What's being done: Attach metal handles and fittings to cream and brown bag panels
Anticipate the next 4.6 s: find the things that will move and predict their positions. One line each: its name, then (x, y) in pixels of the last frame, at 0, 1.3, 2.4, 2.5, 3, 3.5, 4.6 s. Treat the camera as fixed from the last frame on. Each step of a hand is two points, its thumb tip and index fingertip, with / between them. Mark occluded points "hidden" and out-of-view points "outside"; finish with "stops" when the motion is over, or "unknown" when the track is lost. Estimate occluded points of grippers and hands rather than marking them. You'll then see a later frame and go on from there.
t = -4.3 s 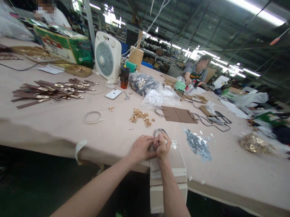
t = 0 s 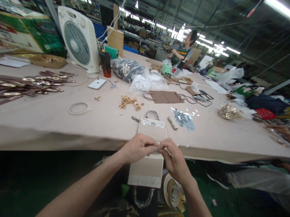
left hand: (159, 148)/(159, 155) (151, 131)/(150, 136) (146, 140)/(151, 126) (147, 140)/(151, 127) (148, 138)/(150, 138) (149, 137)/(148, 139) (149, 134)/(149, 137)
right hand: (162, 152)/(160, 154) (162, 125)/(162, 122) (150, 140)/(146, 134) (148, 140)/(143, 135) (149, 137)/(147, 138) (150, 139)/(148, 140) (153, 122)/(152, 122)

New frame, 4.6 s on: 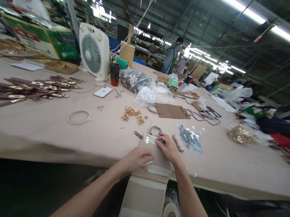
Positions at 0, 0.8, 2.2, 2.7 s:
left hand: (153, 159)/(152, 162) (150, 157)/(153, 147) (151, 160)/(149, 163) (149, 162)/(148, 165)
right hand: (157, 142)/(157, 141) (161, 137)/(159, 134) (152, 159)/(151, 162) (160, 143)/(159, 142)

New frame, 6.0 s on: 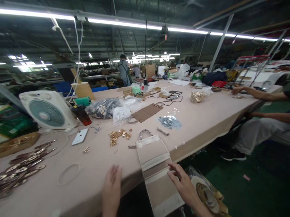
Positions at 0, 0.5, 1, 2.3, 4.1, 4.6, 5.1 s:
bag panel with cream lining, brown face and strap: (157, 172) (166, 151) (198, 152) (189, 123) stops
brown bag panel with handles: (146, 113) (146, 113) (146, 113) (146, 113) (160, 170) (158, 168) (158, 168)
thin white tape roll: (69, 174) (69, 174) (69, 174) (69, 174) (69, 174) (69, 174) (83, 171)
left hand: (118, 171)/(114, 166) (170, 167)/(167, 155) (180, 152)/(181, 143) (149, 143)/(152, 141) (148, 192)/(147, 179) (117, 176)/(118, 168) (84, 176)/(86, 175)

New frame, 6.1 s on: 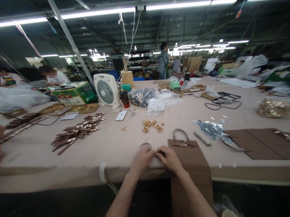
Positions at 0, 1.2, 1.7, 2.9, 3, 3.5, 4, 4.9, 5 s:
thin white tape roll: (146, 148) hidden (116, 141) stops
small gold metal fitting: hidden hidden hidden (173, 139) (173, 138) (173, 139) (173, 139) (178, 141) (178, 141)
left hand: (153, 154)/(155, 153) (128, 142)/(131, 140) (143, 132)/(141, 127) (173, 140)/(173, 137) (173, 140)/(173, 137) (172, 141)/(173, 137) (174, 140)/(173, 137) (176, 143)/(173, 134) (177, 144)/(174, 136)
right hand: (157, 154)/(157, 155) (170, 143)/(170, 144) (170, 142)/(169, 143) (177, 139)/(176, 137) (177, 139)/(176, 138) (176, 140)/(176, 137) (176, 140)/(174, 137) (179, 141)/(178, 139) (181, 141)/(180, 139)

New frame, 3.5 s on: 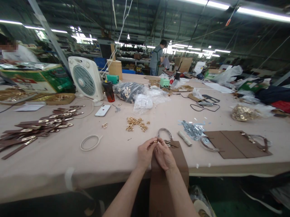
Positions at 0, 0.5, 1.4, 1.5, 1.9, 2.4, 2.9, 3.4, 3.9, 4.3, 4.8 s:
small gold metal fitting: (156, 142) (157, 142) (161, 144) (161, 144) (160, 143) (158, 141) (160, 144) (160, 145) (161, 147) (162, 147) (177, 151)
left hand: (155, 144)/(157, 139) (157, 144)/(157, 139) (159, 147)/(156, 137) (160, 148)/(158, 138) (159, 146)/(162, 141) (157, 143)/(159, 139) (159, 146)/(162, 141) (159, 146)/(162, 143) (161, 148)/(164, 144) (162, 149)/(165, 144) (163, 150)/(162, 139)
right hand: (159, 144)/(159, 140) (159, 143)/(157, 140) (163, 144)/(162, 142) (164, 144)/(163, 142) (162, 144)/(160, 142) (161, 145)/(161, 141) (162, 147)/(161, 146) (164, 147)/(163, 146) (165, 146)/(162, 147) (166, 146)/(163, 145) (178, 152)/(179, 149)

